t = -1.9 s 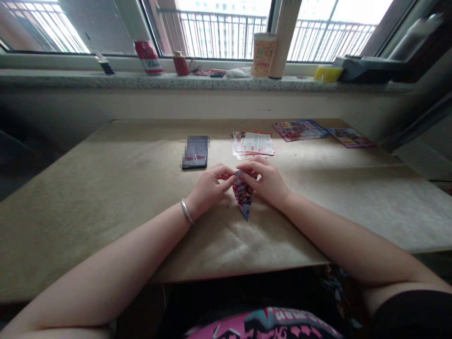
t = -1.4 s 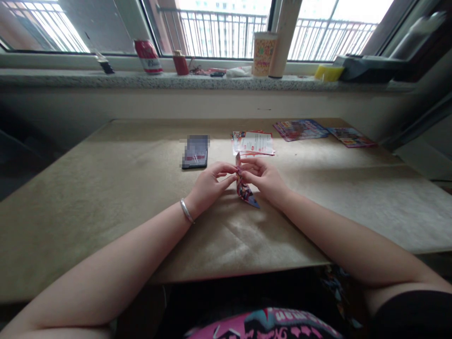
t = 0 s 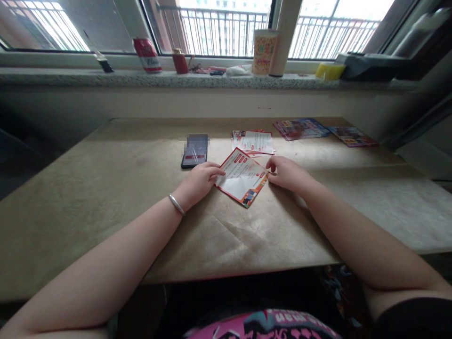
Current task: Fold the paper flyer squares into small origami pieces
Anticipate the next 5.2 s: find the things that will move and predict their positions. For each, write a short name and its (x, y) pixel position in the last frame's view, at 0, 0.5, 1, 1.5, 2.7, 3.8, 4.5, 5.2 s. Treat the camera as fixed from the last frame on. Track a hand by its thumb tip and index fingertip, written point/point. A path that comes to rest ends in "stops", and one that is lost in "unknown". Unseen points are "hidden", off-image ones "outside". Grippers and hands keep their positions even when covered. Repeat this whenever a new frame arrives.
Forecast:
left hand: (218, 175)/(226, 176) (233, 195)/(235, 178) (230, 182)/(234, 184) (229, 174)/(229, 173) (233, 171)/(226, 154) (232, 166)/(231, 174) (234, 168)/(232, 174) (232, 172)/(230, 159)
right hand: (268, 175)/(266, 170) (267, 188)/(248, 182) (255, 179)/(250, 183) (250, 170)/(250, 174) (245, 174)/(247, 168) (241, 173)/(237, 174) (240, 173)/(237, 172) (234, 161)/(235, 164)

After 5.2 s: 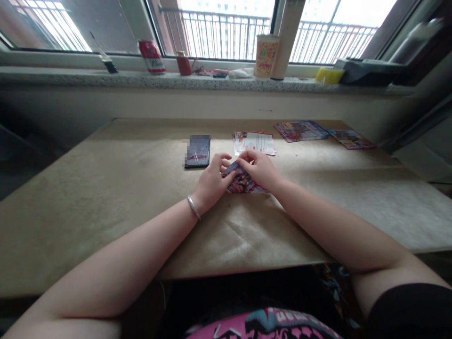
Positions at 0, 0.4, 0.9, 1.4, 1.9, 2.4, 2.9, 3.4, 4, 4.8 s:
colorful printed paper flyer square: (242, 182) (245, 176) (246, 174) (246, 170) (244, 169) (242, 169) (242, 169) (241, 169) (241, 169) (245, 169)
left hand: (235, 172)/(233, 160) (240, 181)/(243, 173) (243, 189)/(244, 174) (243, 190)/(245, 173) (242, 190)/(245, 176) (238, 188)/(239, 175) (237, 187)/(228, 180) (231, 185)/(219, 180) (229, 186)/(223, 175) (241, 191)/(241, 176)
right hand: (237, 161)/(238, 164) (239, 159)/(240, 162) (243, 158)/(243, 160) (245, 155)/(245, 157) (245, 154)/(245, 157) (245, 154)/(246, 156) (245, 154)/(245, 157) (245, 154)/(245, 157) (245, 154)/(245, 157) (249, 156)/(249, 158)

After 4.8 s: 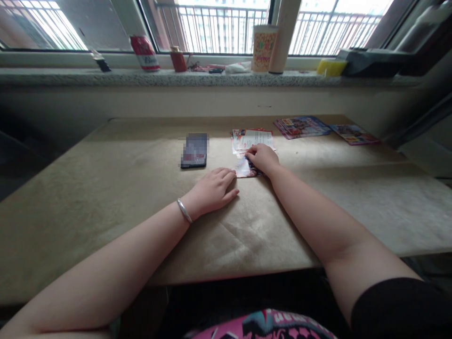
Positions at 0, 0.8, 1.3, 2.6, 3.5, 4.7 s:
colorful printed paper flyer square: (243, 169) (246, 178) (244, 178) (240, 175) (239, 192) (235, 189)
left hand: (239, 191)/(239, 176) (240, 185)/(244, 180) (237, 185)/(240, 173) (238, 181)/(234, 164) (234, 177)/(233, 177) (237, 169)/(233, 172)
right hand: (247, 154)/(247, 157) (238, 163)/(238, 165) (238, 160)/(237, 158) (244, 177)/(241, 165) (240, 178)/(239, 178) (238, 172)/(237, 172)

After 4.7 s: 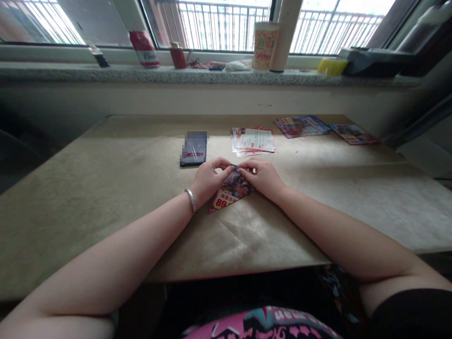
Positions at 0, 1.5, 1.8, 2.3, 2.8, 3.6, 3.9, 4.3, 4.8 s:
left hand: (236, 167)/(232, 169) (227, 170)/(224, 171) (227, 170)/(225, 166) (232, 190)/(228, 176) (231, 196)/(228, 176) (227, 202)/(228, 175) (227, 195)/(229, 176) stops
right hand: (238, 170)/(236, 170) (234, 185)/(231, 183) (235, 186)/(232, 182) (235, 187)/(232, 180) (234, 194)/(232, 180) (229, 199)/(233, 179) (227, 198)/(233, 178) (232, 202)/(230, 205) (235, 202)/(225, 206)

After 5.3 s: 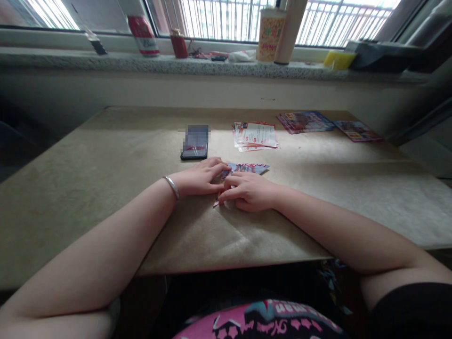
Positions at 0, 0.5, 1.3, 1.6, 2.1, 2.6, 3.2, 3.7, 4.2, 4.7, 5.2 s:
colorful printed paper flyer square: (234, 174) (235, 174) (232, 178) (234, 178) (237, 177) (237, 177) (238, 177) (238, 175) (242, 173) (244, 166) (240, 159)
left hand: (227, 189)/(231, 172) (224, 188)/(230, 171) (228, 190)/(231, 170) (227, 190)/(231, 170) (227, 189)/(230, 170) (227, 189)/(230, 170) (232, 189)/(232, 170) (234, 192)/(231, 169) (236, 193)/(239, 172) (229, 178)/(234, 160) (232, 172)/(225, 145)
right hand: (235, 200)/(219, 203) (233, 206)/(216, 207) (243, 194)/(228, 201) (251, 186)/(237, 194) (261, 176)/(250, 184) (276, 165)/(265, 173) (257, 166)/(255, 165) (245, 180)/(252, 169) (256, 174)/(263, 164) (257, 168)/(264, 164) (252, 164)/(250, 161)

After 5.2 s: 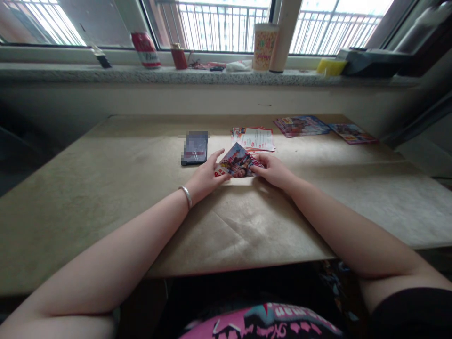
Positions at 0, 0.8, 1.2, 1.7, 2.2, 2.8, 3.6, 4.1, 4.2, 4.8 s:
left hand: (231, 176)/(224, 151) (236, 181)/(233, 153) (237, 176)/(235, 177) (236, 176)/(232, 177) (231, 174)/(227, 177) (236, 182)/(240, 179) (228, 179)/(228, 160) (226, 178)/(231, 154) (225, 178)/(233, 155) (225, 169)/(229, 155)
right hand: (250, 168)/(248, 166) (246, 174)/(244, 163) (247, 168)/(247, 156) (243, 176)/(242, 178) (256, 174)/(255, 176) (260, 168)/(258, 167) (252, 175)/(248, 168) (253, 174)/(247, 167) (253, 174)/(247, 167) (260, 168)/(253, 168)

